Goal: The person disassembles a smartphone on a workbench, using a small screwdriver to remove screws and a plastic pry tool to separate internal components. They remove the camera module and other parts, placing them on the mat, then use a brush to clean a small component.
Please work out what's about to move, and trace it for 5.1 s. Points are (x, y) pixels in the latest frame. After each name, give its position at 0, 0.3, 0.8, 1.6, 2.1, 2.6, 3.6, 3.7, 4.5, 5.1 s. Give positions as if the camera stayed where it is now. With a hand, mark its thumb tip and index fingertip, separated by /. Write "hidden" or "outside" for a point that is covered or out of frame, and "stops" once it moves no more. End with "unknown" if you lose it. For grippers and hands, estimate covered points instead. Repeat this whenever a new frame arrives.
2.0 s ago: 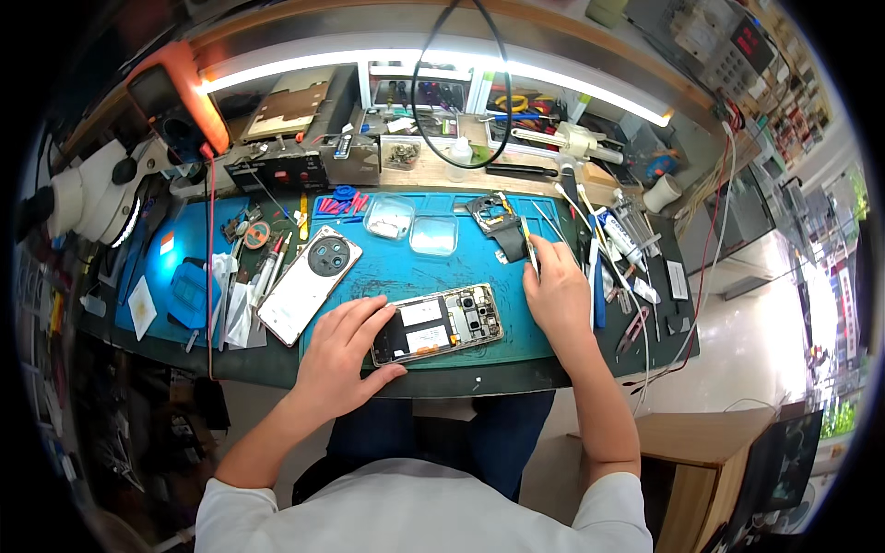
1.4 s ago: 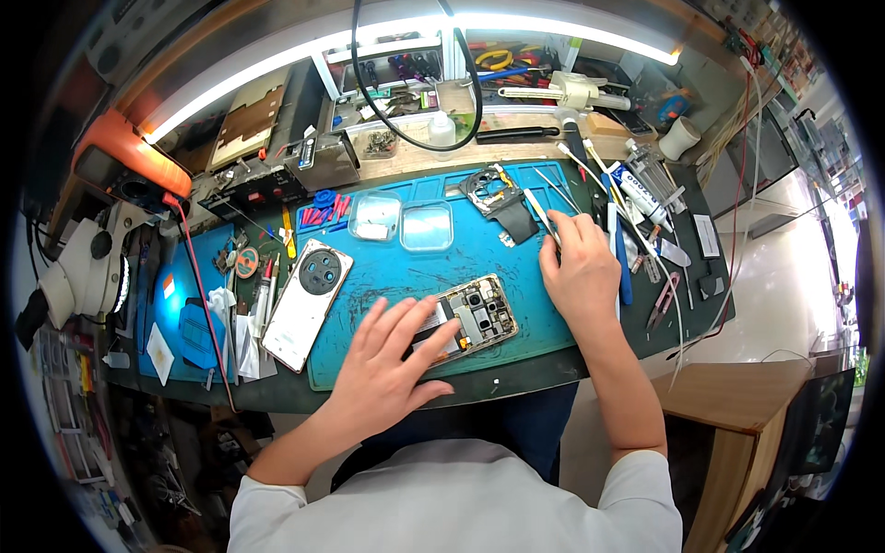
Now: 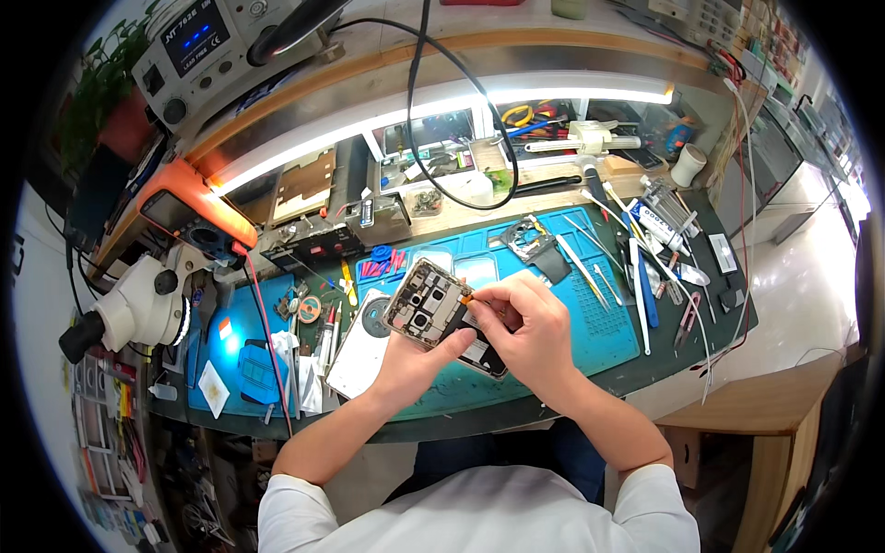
opened smartphone chassis: (448, 318) (440, 320) (439, 320) (461, 339) (490, 373) stops
metal tweezers with yellow band: (582, 270) (582, 270) (582, 270) (582, 270) (583, 338) (577, 408) (565, 417) (565, 417) (554, 430) (568, 401)
phone motherboard with camera modules: (426, 300) (428, 312) (426, 313) (449, 303) (518, 350) stops
left hand: (470, 337)/(459, 288) (473, 340)/(466, 297) (471, 337)/(463, 298) (468, 341)/(470, 310) (488, 380)/(493, 335) (494, 404)/(494, 341) (496, 405)/(493, 364) (496, 405)/(493, 364) (500, 410)/(514, 378) (501, 405)/(505, 372)
right hand: (474, 306)/(477, 297) (467, 310)/(470, 302) (459, 307)/(467, 301) (522, 296)/(526, 287) (597, 312)/(602, 290) (560, 394)/(559, 381) (553, 398)/(550, 388) (551, 399)/(550, 389) (538, 424)/(536, 416) (546, 401)/(536, 387)

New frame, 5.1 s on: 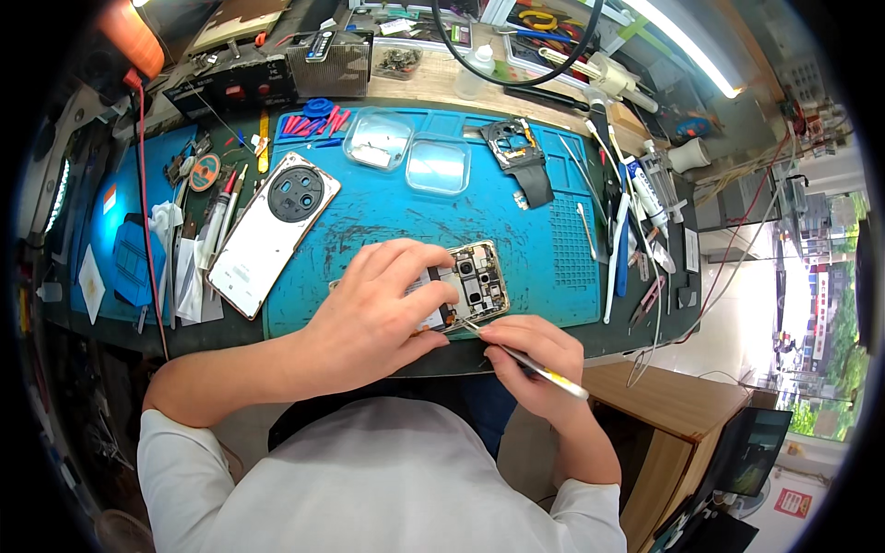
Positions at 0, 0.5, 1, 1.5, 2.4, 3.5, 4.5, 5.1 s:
metal tweezers with yellow band: (526, 361) (538, 333) (527, 355) (514, 374) (547, 336) (501, 266) (446, 263) (543, 278)
right hand: (488, 349)/(484, 332) (494, 335)/(486, 317) (487, 341)/(483, 323) (482, 347)/(478, 330) (506, 331)/(505, 319) (475, 289)/(488, 295) (450, 295)/(470, 298) (504, 293)/(508, 293)

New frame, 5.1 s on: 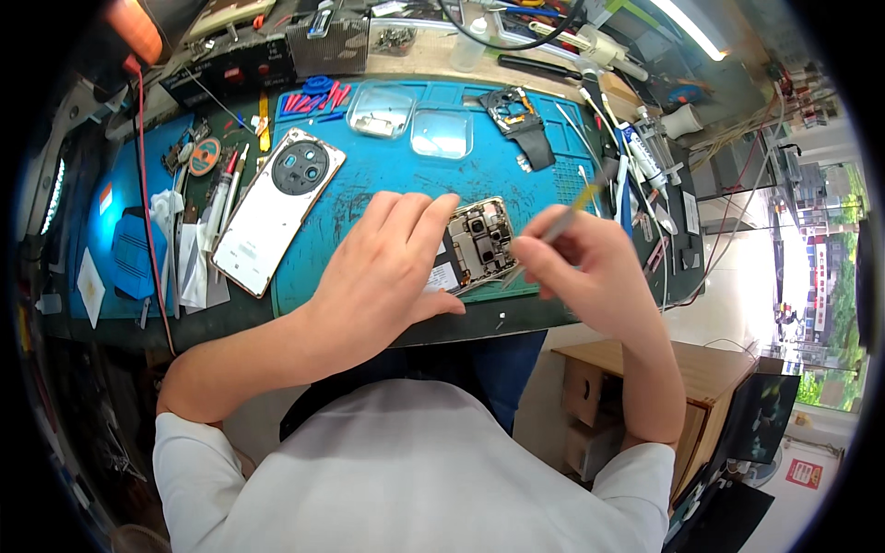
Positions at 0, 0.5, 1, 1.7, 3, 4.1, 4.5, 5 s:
opened smartphone chassis: (441, 253) (447, 239) (454, 237) (452, 240) (452, 232) (439, 245) (435, 263) (440, 264)
metal tweezers with yellow band: (556, 228) (548, 334) (474, 316) (479, 285) (493, 321) (529, 321) (561, 309) (516, 334)
phone motherboard with camera modules: (483, 239) (464, 189) (457, 187) (458, 187) (452, 184) (454, 193) (471, 232) (474, 234)
left hand: (443, 296)/(456, 201) (451, 247)/(455, 205) (448, 256)/(461, 202) (449, 263)/(459, 208) (445, 266)/(455, 199) (435, 243)/(440, 198) (428, 253)/(439, 213) (424, 284)/(470, 256)
right hand: (516, 251)/(520, 252) (521, 293)/(529, 265) (470, 264)/(472, 228) (477, 249)/(482, 236) (470, 252)/(482, 231) (505, 256)/(510, 245) (544, 283)/(528, 287) (482, 309)/(494, 291)

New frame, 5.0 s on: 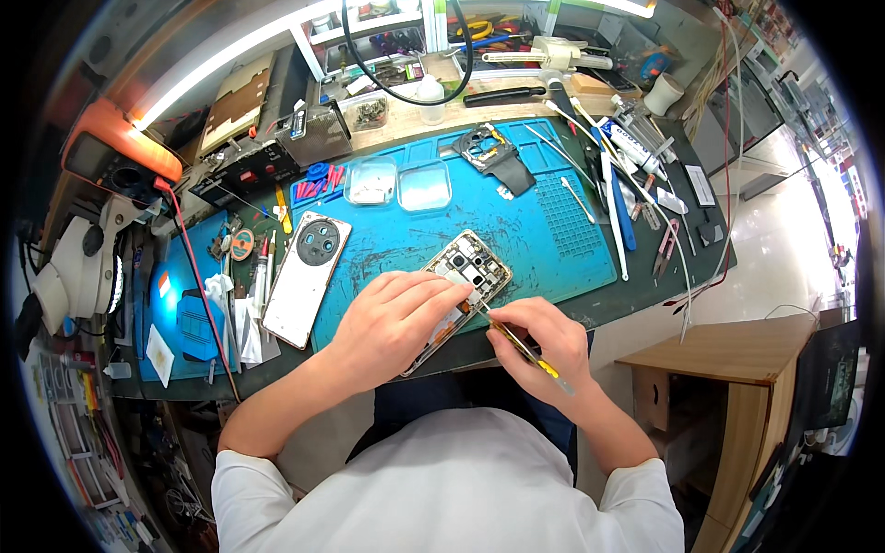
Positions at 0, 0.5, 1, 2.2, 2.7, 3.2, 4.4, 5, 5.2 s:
metal tweezers with yellow band: (526, 350) (526, 348) (522, 343) (526, 357) (564, 297) (539, 265) (535, 252) stops
left hand: (437, 320)/(468, 289) (445, 342)/(469, 309) (447, 367)/(468, 315) unknown
right hand: (492, 333)/(496, 315) (492, 331)/(499, 315) (487, 328)/(493, 311) (497, 337)/(498, 322) (552, 288)/(547, 268) (543, 277)/(528, 264) (530, 263)/(519, 261) (519, 263)/(515, 262) (522, 265)/(514, 263)

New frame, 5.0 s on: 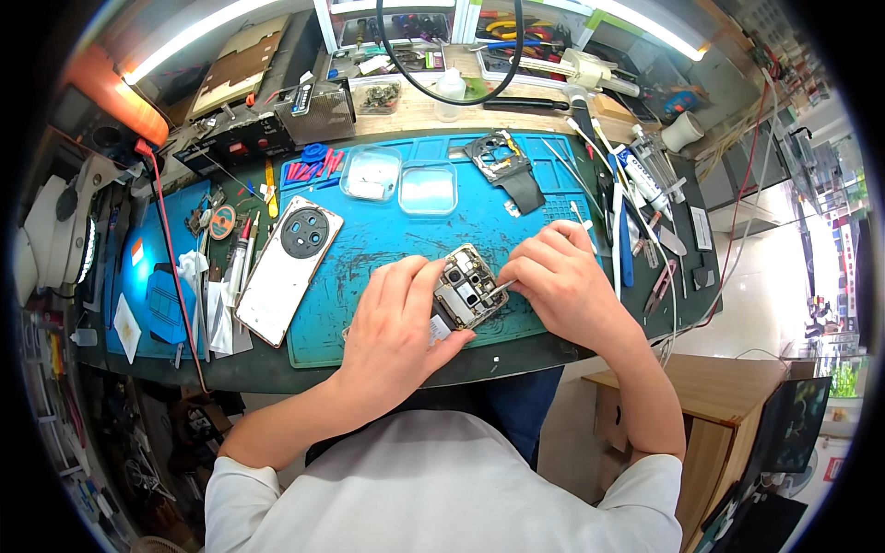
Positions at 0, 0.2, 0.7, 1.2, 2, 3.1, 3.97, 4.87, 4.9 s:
opened smartphone chassis: (440, 308) (439, 307) (438, 314) (425, 314) stops
metal tweezers with yellow band: (532, 274) (531, 275) (528, 277) (527, 278) (535, 282) (527, 278) (523, 278) (522, 177) (521, 176)
phone motherboard with camera modules: (469, 285) (468, 285) (469, 286) (467, 285) (468, 286) (466, 284) (466, 285) (436, 164) (433, 165)
left hand: (456, 335)/(445, 268) (453, 339)/(441, 281) (442, 313)/(444, 269) (438, 283)/(455, 250) (432, 290)/(467, 247) (438, 254)/(452, 222) (459, 248)/(449, 247) (362, 336)/(360, 314) (362, 336)/(360, 316)
right hand: (515, 283)/(512, 283) (518, 286)/(511, 284) (514, 286)/(510, 283) (516, 286)/(510, 281) (503, 291)/(516, 288) (496, 286)/(512, 299) (494, 284)/(512, 286) (476, 167)/(482, 180) (471, 166)/(477, 179)

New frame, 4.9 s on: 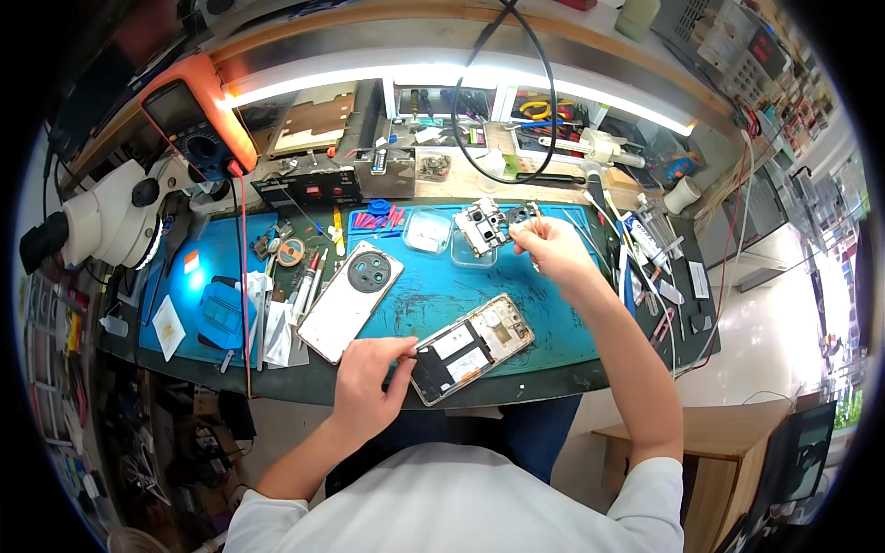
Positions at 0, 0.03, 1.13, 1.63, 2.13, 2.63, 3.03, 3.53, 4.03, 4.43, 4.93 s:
opened smartphone chassis: (467, 348) (466, 349) (471, 342) (467, 343) (464, 347) (463, 353) (467, 351) (461, 350) (462, 290) (447, 267) (447, 277)
metal tweezers with yellow band: (546, 241) (545, 239) (573, 292) (570, 303) (567, 303) (569, 302) (575, 302) (599, 321) (585, 332) (522, 284) (523, 288)
left hand: (409, 362)/(413, 342) (409, 362)/(413, 343) (458, 391)/(453, 324) (454, 391)/(452, 327) (451, 392)/(448, 334) (451, 398)/(448, 339) (455, 398)/(449, 339) (462, 377)/(448, 313) (464, 304)/(464, 265) (440, 283)/(443, 249) (434, 298)/(440, 261)
right hand: (510, 231)/(514, 242) (506, 230)/(509, 241) (571, 297)/(569, 277) (569, 311)/(568, 292) (569, 312)/(568, 292) (569, 316)/(568, 294) (577, 316)/(576, 292) (590, 320)/(587, 291) (555, 306)/(557, 299) (490, 270)/(479, 248) (477, 275)/(475, 261)

